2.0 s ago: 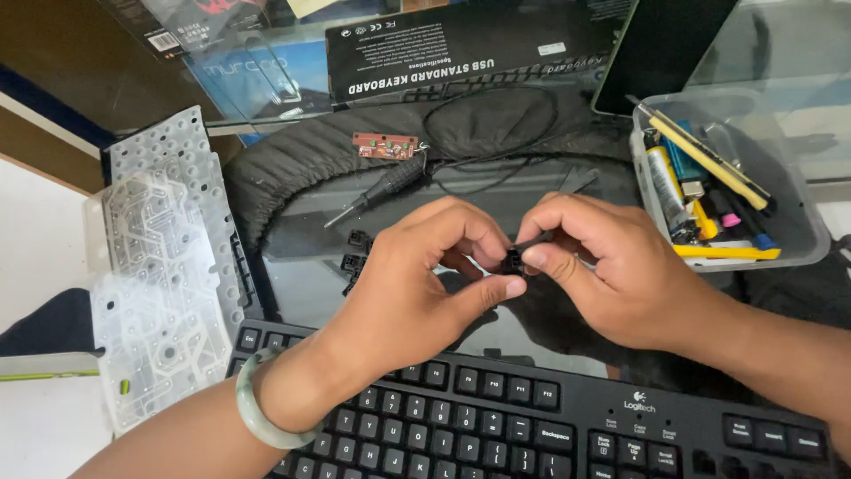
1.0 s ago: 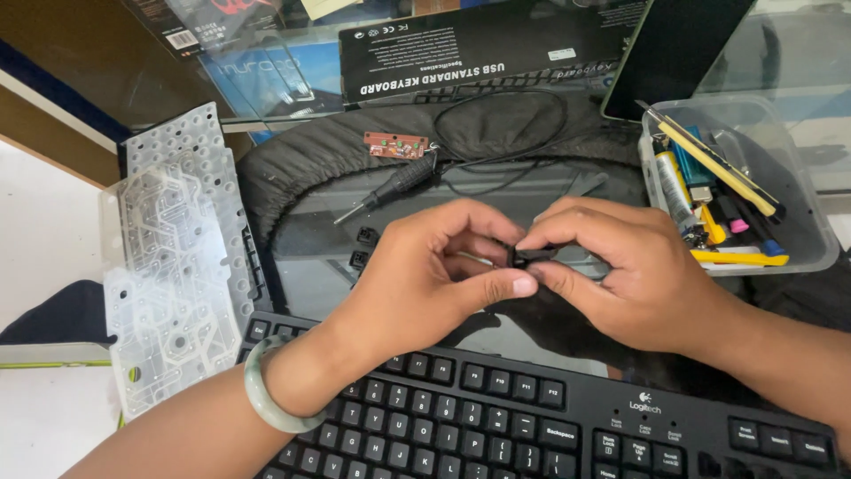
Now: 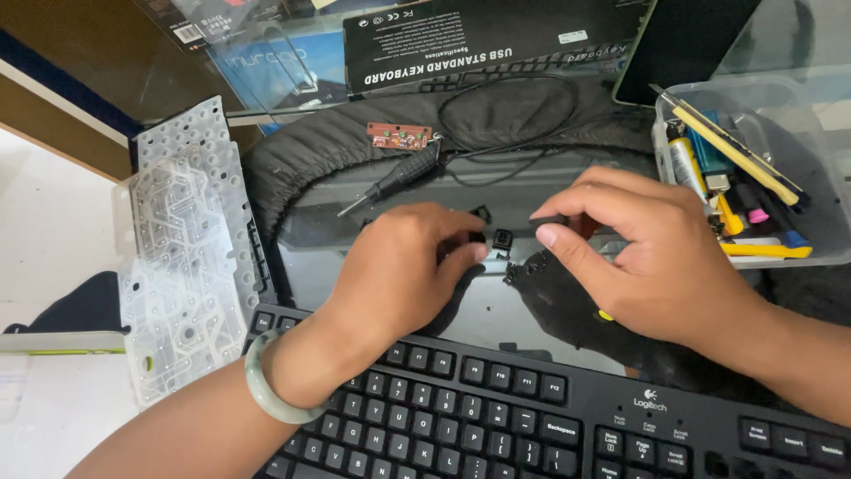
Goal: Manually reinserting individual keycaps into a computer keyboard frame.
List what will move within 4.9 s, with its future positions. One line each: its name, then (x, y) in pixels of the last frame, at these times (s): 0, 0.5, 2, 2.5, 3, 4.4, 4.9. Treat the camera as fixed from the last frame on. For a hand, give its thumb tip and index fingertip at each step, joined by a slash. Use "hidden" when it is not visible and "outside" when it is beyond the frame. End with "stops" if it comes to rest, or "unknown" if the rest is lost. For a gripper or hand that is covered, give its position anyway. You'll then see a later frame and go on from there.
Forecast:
small dark cleaning pad: (549, 222) (555, 220) (536, 235) (545, 238) (548, 244) (537, 245) (539, 264)
left hand: (473, 255)/(477, 233) (423, 253)/(436, 223) (533, 284)/(528, 215) (495, 285)/(513, 225) (504, 294)/(515, 231) (515, 267)/(514, 199) (517, 280)/(519, 211)
right hand: (555, 239)/(546, 227) (555, 240)/(558, 228) (547, 260)/(537, 229) (556, 261)/(546, 227) (559, 268)/(547, 237) (556, 261)/(541, 234) (549, 278)/(536, 260)

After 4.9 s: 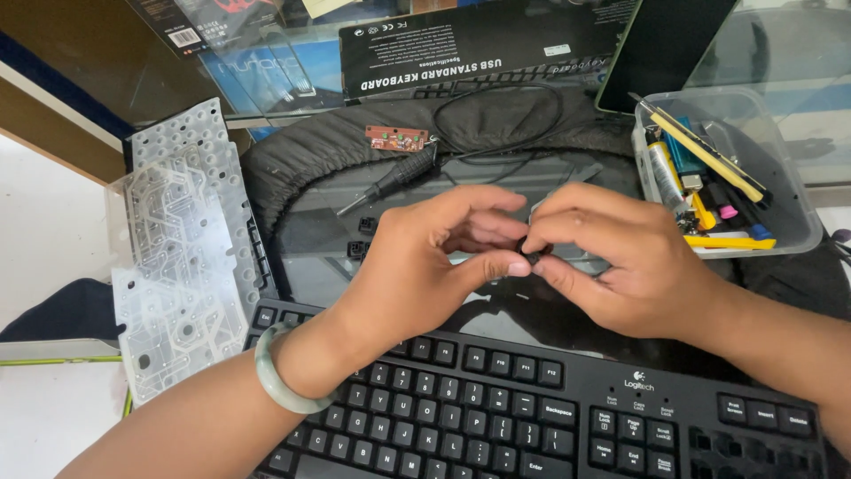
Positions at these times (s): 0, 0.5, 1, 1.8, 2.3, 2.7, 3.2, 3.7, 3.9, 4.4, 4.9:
small dark cleaning pad: (537, 254) (545, 232) (541, 234) (554, 238) (535, 235) (533, 240) (538, 257) (541, 230) (538, 231) (544, 256) (542, 241)
black keycap: (525, 250) (508, 225) (462, 227) (463, 244) stops
black keycap: hidden hidden hidden hidden (516, 243) (520, 248) (526, 263) (521, 243) (523, 244) (532, 268) (530, 257)
left hand: (518, 269)/(519, 204) (505, 251)/(505, 192) (450, 236)/(468, 200) (419, 222)/(433, 188) (512, 264)/(525, 205) (522, 273)/(530, 214) (522, 284)/(538, 253) (516, 268)/(523, 235) (514, 264)/(524, 241) (525, 289)/(539, 269) (517, 274)/(522, 253)
right hand: (547, 268)/(534, 250) (550, 244)/(551, 225) (550, 254)/(536, 231) (562, 254)/(563, 229) (550, 244)/(552, 227) (545, 255)/(527, 243) (552, 264)/(542, 259) (553, 252)/(550, 225) (552, 255)/(544, 227) (557, 273)/(552, 266) (560, 250)/(542, 250)

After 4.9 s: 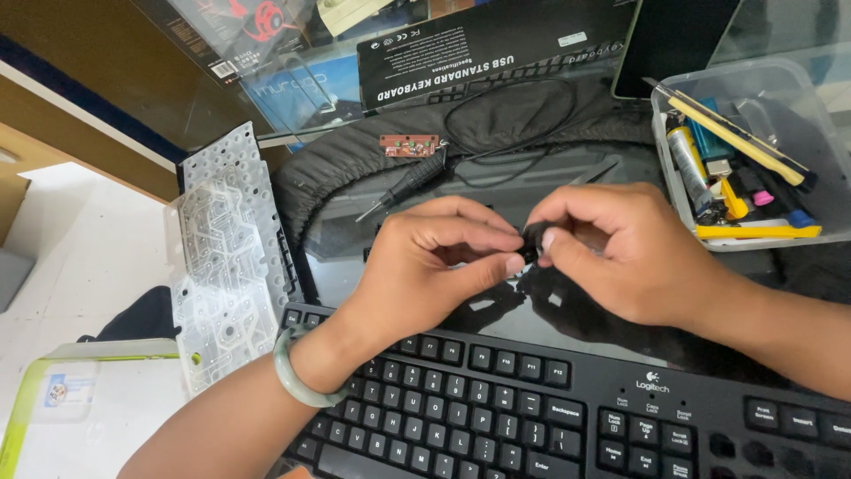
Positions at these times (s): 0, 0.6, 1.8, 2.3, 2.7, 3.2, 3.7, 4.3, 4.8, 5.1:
small dark cleaning pad: (537, 236) (532, 231) (542, 235) (532, 240) (531, 245) (534, 246) (521, 250) (531, 248) (540, 248) (539, 244)
black keycap: (528, 251) (522, 243) (465, 231) (470, 242) (470, 242) (470, 242) hidden hidden hidden hidden
black keycap: hidden hidden hidden hidden hidden hidden (499, 258) (516, 258) (530, 258) (527, 249)
left hand: (511, 268)/(513, 248) (506, 255)/(514, 235) (453, 233)/(454, 194) (423, 236)/(435, 202) (404, 254)/(407, 236) (414, 260)/(423, 242) (500, 276)/(526, 229) (530, 289)/(558, 256) (531, 280)/(525, 244) (517, 268)/(523, 240)
right hand: (555, 243)/(538, 244) (546, 250)/(534, 241) (554, 249)/(548, 243) (547, 253)/(536, 242) (548, 258)/(540, 246) (546, 259)/(537, 247) (542, 259)/(533, 249) (550, 277)/(514, 257) (555, 266)/(546, 257) (552, 266)/(546, 256)

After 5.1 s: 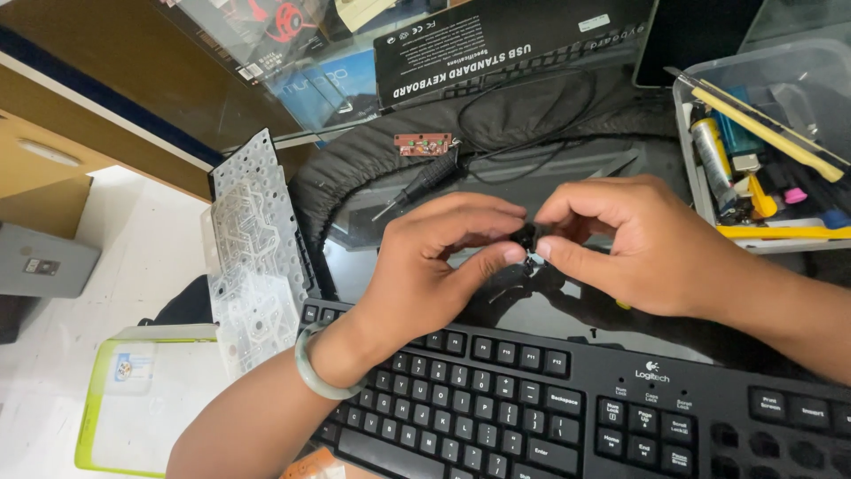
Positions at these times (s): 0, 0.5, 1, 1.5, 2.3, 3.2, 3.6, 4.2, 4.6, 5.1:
small dark cleaning pad: (539, 233) (541, 220) (540, 225) (542, 235) (545, 226) (546, 215) stops
black keycap: (524, 238) (528, 233) (530, 232) (530, 243) (531, 237) (524, 233) (525, 230) (530, 240) (527, 235) (491, 228)
left hand: (513, 257)/(517, 230) (516, 256)/(518, 231) (511, 246)/(518, 207) (523, 258)/(533, 229) (517, 253)/(525, 225) (520, 254)/(524, 214) (513, 248)/(535, 207) (514, 258)/(513, 239) (510, 247)/(521, 222) (471, 231)/(482, 214)
right hand: (552, 254)/(546, 244) (554, 240)/(548, 220) (553, 249)/(541, 231) (553, 248)/(550, 243) (557, 242)/(554, 235) (560, 231)/(551, 219) (552, 235)/(552, 216) (559, 232)/(555, 217) (552, 241)/(543, 223) (554, 234)/(548, 223)

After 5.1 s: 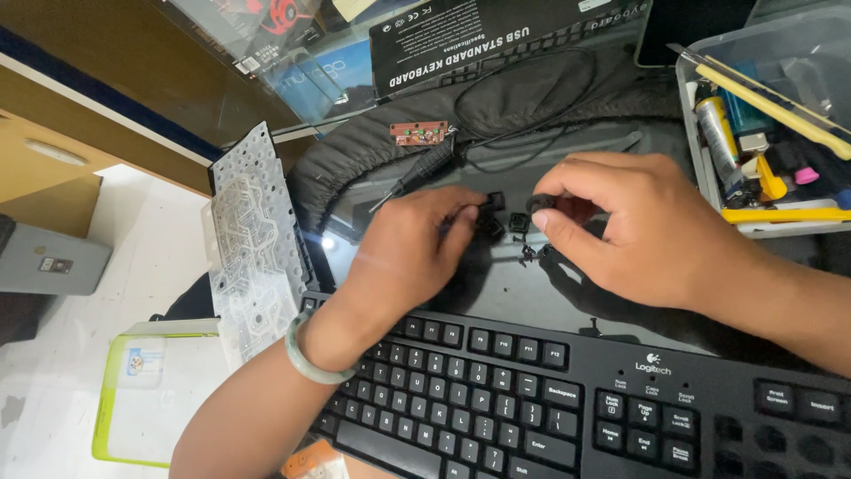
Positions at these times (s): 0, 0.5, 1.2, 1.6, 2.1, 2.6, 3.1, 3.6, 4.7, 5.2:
small dark cleaning pad: (541, 205) (542, 207) (535, 215) (525, 218) (521, 218) (533, 221) (529, 224) (527, 218) (539, 233) (537, 238)
black keycap: hidden hidden (503, 207) (503, 226) (502, 222) (518, 236) (517, 227) (511, 220) (526, 242) (523, 246)
left hand: (466, 220)/(478, 202) (419, 201)/(433, 166) (495, 232)/(496, 187) (492, 249)/(499, 197) (490, 245)/(499, 191) (505, 258)/(517, 213) (506, 245)/(502, 172) (496, 233)/(493, 163) (515, 268)/(524, 221) (514, 268)/(517, 234)
right hand: (550, 221)/(544, 210) (552, 224)/(549, 210) (553, 225)/(536, 212) (544, 232)/(534, 213) (539, 233)/(525, 211) (546, 242)/(523, 224) (545, 241)/(539, 226) (544, 238)/(532, 215) (553, 248)/(566, 247) (551, 247)/(560, 253)

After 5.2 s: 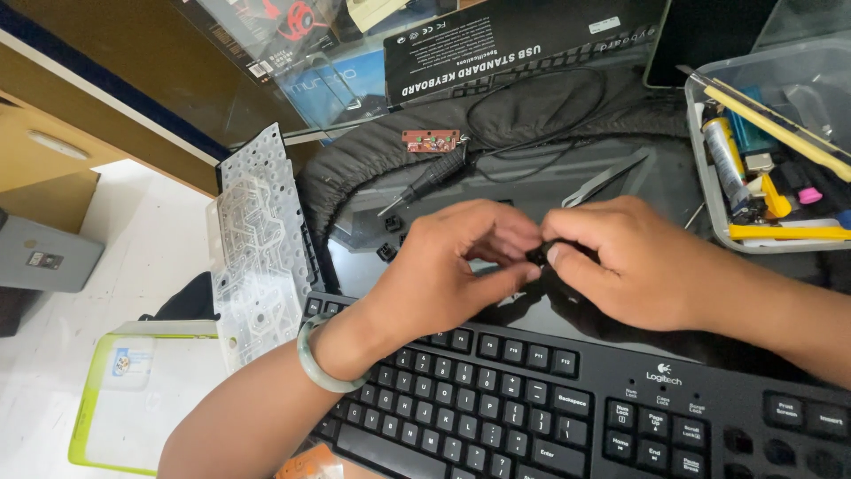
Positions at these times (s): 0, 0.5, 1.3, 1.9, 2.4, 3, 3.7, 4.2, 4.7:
small dark cleaning pad: (549, 249) (550, 234) (552, 224) (550, 224) (538, 238) (541, 252) (559, 241) (545, 248) (537, 264)
black keycap: (536, 255) (536, 238) (526, 219) (535, 237) (530, 241) (532, 253) (522, 220) stops
left hand: (528, 277)/(533, 243) (524, 257)/(533, 230) (519, 239)/(530, 204) (533, 265)/(533, 228) (530, 265)/(525, 241) (532, 275)/(535, 249) (509, 233)/(510, 216) (451, 219)/(470, 183) (419, 236)/(413, 198)
right hand: (563, 258)/(570, 265) (562, 250)/(554, 244) (562, 242)/(562, 231) (573, 239)/(558, 210) (557, 251)/(527, 228) (557, 268)/(551, 262) (574, 250)/(579, 248) (565, 259)/(573, 255) (556, 270)/(559, 267)

